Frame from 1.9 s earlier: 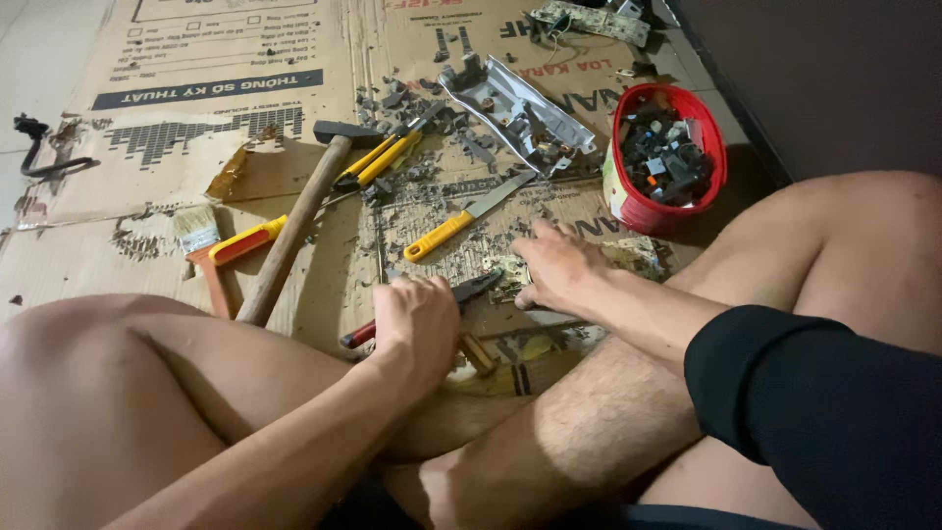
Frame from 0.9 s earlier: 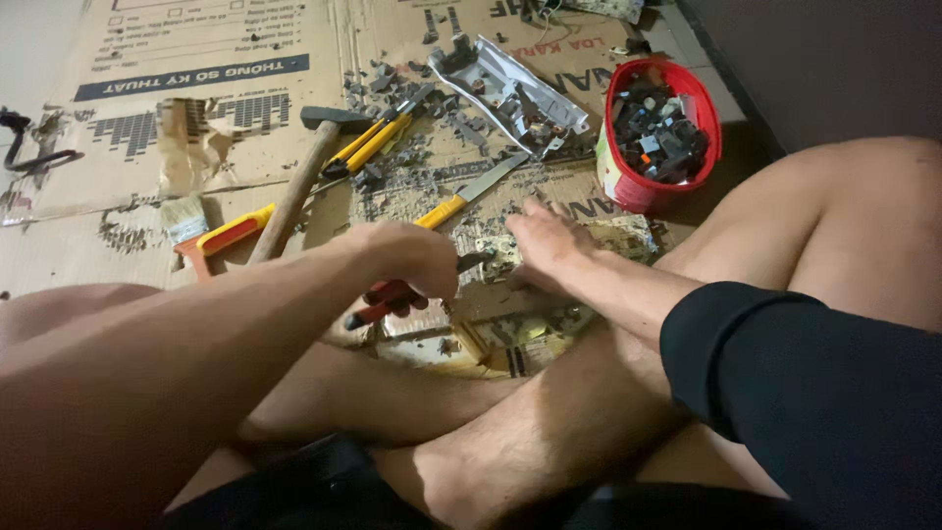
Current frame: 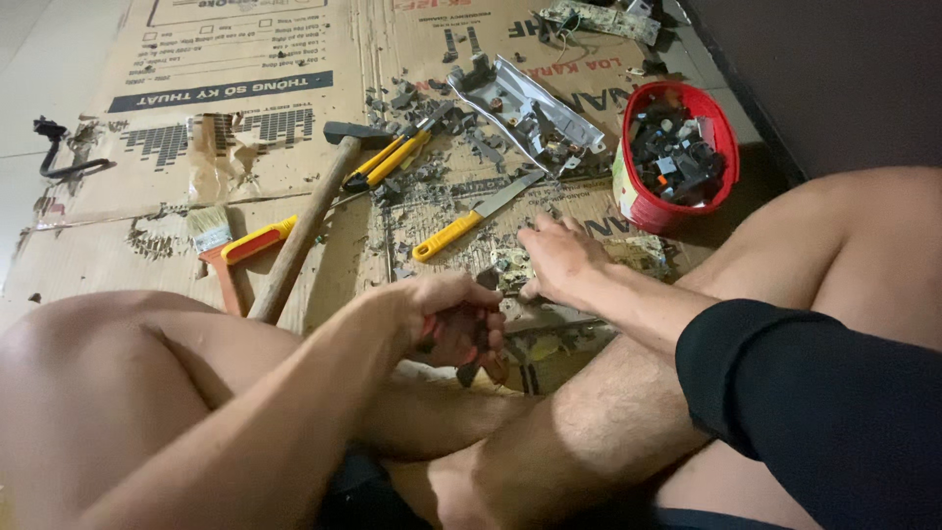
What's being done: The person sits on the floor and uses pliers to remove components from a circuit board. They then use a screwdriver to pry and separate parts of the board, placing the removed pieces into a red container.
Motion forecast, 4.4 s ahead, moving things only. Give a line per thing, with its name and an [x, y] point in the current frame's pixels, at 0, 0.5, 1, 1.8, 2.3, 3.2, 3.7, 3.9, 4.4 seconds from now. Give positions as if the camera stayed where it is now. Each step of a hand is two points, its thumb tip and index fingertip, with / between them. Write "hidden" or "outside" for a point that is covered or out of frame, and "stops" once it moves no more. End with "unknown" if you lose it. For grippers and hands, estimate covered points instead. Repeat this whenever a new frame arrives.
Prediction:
red and black pliers: [464, 319] [482, 318] [509, 312] [501, 337] [423, 337] [423, 274] [449, 271] [432, 279] [384, 301]
circuit board with black block: [578, 262] [579, 261] [581, 262] [576, 262] [557, 264] [572, 257] stops
small metal component: hidden hidden hidden hidden [468, 262] [486, 248] [486, 231] [473, 260] [463, 271]
left hand: [505, 300]/[495, 314] [502, 280]/[506, 290] [512, 273]/[522, 284] [490, 280]/[514, 292] [469, 324]/[460, 343] [412, 297]/[399, 273] [453, 281]/[435, 234] [467, 267]/[478, 283] [461, 290]/[463, 300]
right hand: [522, 291]/[524, 256] [526, 286]/[526, 254] [522, 284]/[523, 255] [522, 299]/[522, 263] [492, 299]/[502, 265] [496, 265]/[499, 259] [487, 235]/[492, 238] [483, 269]/[473, 270] [475, 267]/[468, 257]

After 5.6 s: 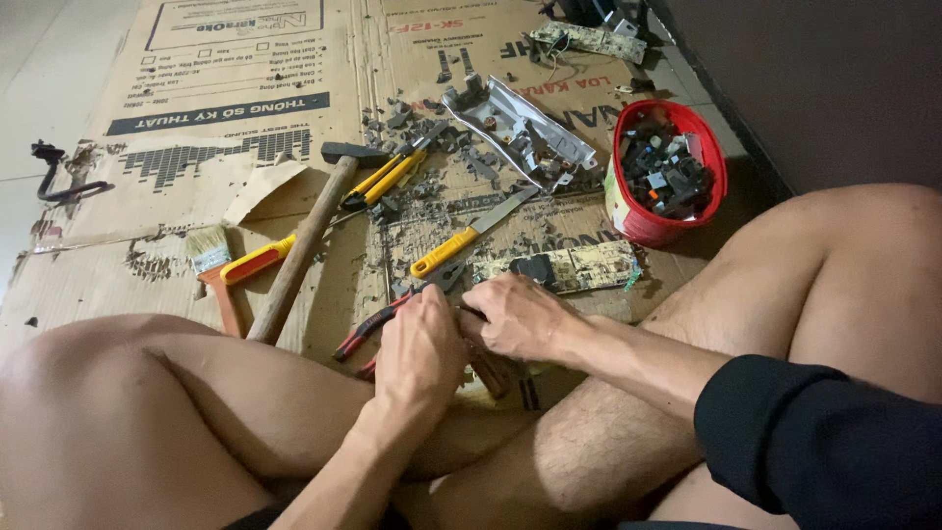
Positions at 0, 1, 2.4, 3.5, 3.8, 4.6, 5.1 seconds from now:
red and black pliers: [395, 311] [395, 311] [395, 311] [395, 311] [395, 311] [395, 311] [420, 300]
small amber-handled screwdriver: [483, 362] [483, 362] [483, 362] [483, 362] [483, 362] [454, 304] [445, 322]
small metal component: [456, 305] [455, 300] [449, 300] [456, 287] [457, 284] [495, 255] [501, 253]
left hand: [441, 326]/[438, 325] [452, 292]/[460, 306] [458, 309]/[463, 311] [442, 285]/[449, 282] [447, 293]/[454, 281] [460, 338]/[438, 320] [407, 324]/[380, 302]
right hand: [464, 314]/[473, 328] [474, 313]/[453, 312] [469, 290]/[460, 297] [468, 292]/[465, 299] [476, 294]/[468, 296] [490, 265]/[490, 271] [497, 257]/[497, 263]

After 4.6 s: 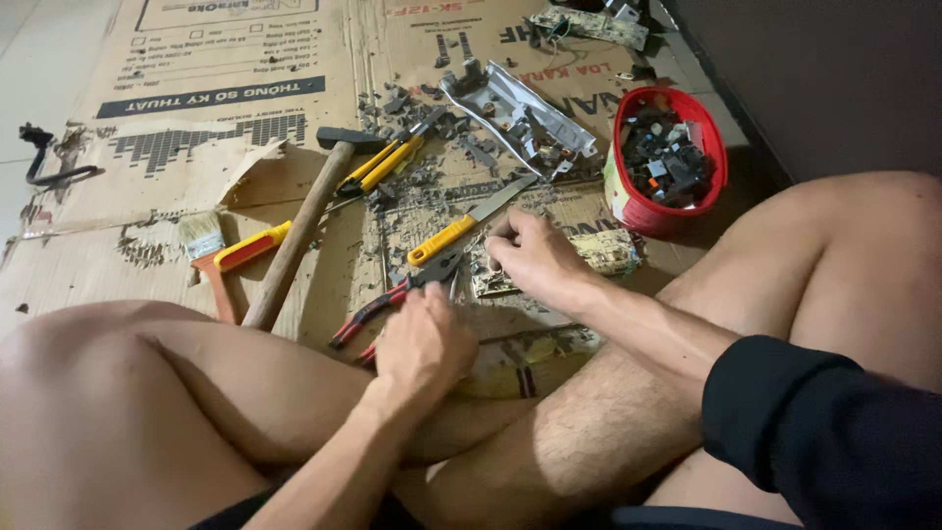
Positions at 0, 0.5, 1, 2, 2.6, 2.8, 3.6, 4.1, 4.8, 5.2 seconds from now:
red and black pliers: [397, 299] [414, 287] [450, 268] [373, 216] [396, 274] [411, 281] [398, 280] stops
circuit board with black block: [567, 259] [567, 259] [567, 259] [567, 259] [567, 259] [567, 259] [550, 265] [534, 267] [527, 281] [528, 286]
small amber-handled screwdriver: [452, 291] [442, 309] [442, 309] [442, 309] [442, 309] [442, 309] [442, 309] [445, 297] hidden hidden
small metal component: [493, 241] [500, 240] [494, 220] hidden hidden hidden hidden hidden hidden hidden
left hand: [458, 325]/[436, 308] [405, 311]/[377, 289] [427, 297]/[423, 294] [395, 234]/[392, 261] [420, 293]/[414, 309] [430, 306]/[427, 322] [422, 308]/[376, 294] [446, 320]/[427, 307] [440, 308]/[450, 317] [465, 309]/[469, 324]
right hand: [488, 252]/[489, 259] [496, 244]/[496, 249] [502, 214]/[497, 221] [497, 257]/[488, 260] [537, 216]/[532, 225] [563, 194]/[557, 195] [527, 287]/[520, 247] [514, 282]/[527, 253] [511, 290]/[521, 260] [496, 251]/[514, 249]

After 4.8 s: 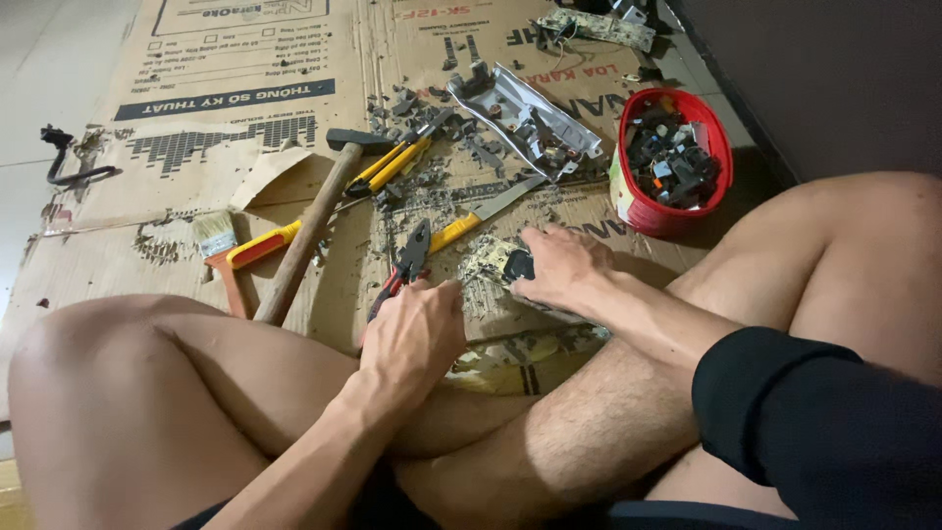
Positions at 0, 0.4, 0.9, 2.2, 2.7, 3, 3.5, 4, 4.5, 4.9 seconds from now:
left hand: [446, 306]/[456, 315] [471, 307]/[475, 322] [469, 294]/[468, 305] [484, 312]/[488, 305] [496, 309]/[505, 302] [489, 345]/[499, 299] [487, 320]/[506, 312] [501, 329]/[512, 312] [499, 322]/[510, 313] [505, 319]/[502, 311]
right hand: [517, 290]/[527, 260] [502, 251]/[520, 248] [530, 244]/[534, 253] [518, 302]/[535, 262] [530, 300]/[541, 264] [531, 294]/[535, 266] [501, 283]/[527, 255] [507, 287]/[522, 251] [505, 271]/[529, 268] [510, 285]/[524, 261]

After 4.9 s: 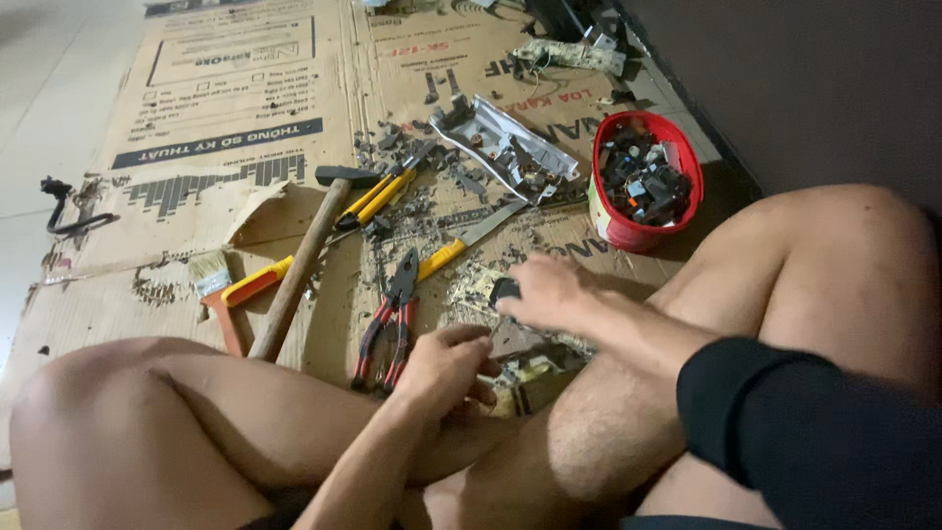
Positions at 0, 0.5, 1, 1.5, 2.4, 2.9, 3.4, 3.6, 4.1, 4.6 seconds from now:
circuit board with black block: [525, 308] [530, 312] [534, 315] [533, 312] [544, 297] [527, 303] [526, 311] [515, 298] [497, 308] [521, 312]
small amber-handled screwdriver: [490, 334] [490, 328] [497, 325] [504, 317] hidden hidden [468, 326] [453, 323] [455, 294] hidden
left hand: [491, 342]/[490, 334] [487, 345]/[496, 330] [489, 346]/[507, 346] [497, 332]/[509, 325] [538, 298]/[514, 324] [549, 323]/[525, 315] [458, 342]/[472, 338] [457, 335]/[464, 324] [446, 318]/[466, 324] [476, 318]/[490, 316]
right hand: [498, 307]/[512, 283] [509, 318]/[511, 290] [520, 316]/[515, 291] [517, 306]/[511, 283] [532, 305]/[527, 285] [516, 299]/[518, 278] [474, 317]/[499, 276] [464, 269]/[491, 265] [485, 300]/[477, 252] [517, 297]/[516, 263]

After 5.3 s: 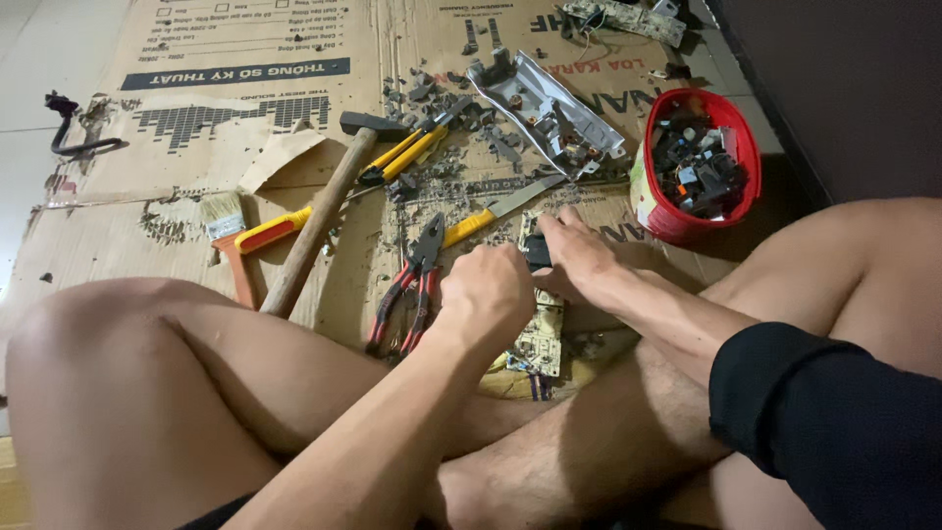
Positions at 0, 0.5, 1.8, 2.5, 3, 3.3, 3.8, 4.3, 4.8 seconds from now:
circuit board with black block: [542, 294] [534, 259] [542, 293] [554, 286] [540, 303] [541, 302] [541, 309] [554, 307] [552, 307]
left hand: [510, 281]/[508, 290] [543, 290]/[529, 295] [493, 326]/[505, 326] [528, 311]/[522, 318] [497, 306]/[509, 305] [496, 301]/[506, 305] [500, 301]/[515, 295] [521, 299]/[526, 309] [525, 312]/[520, 322]

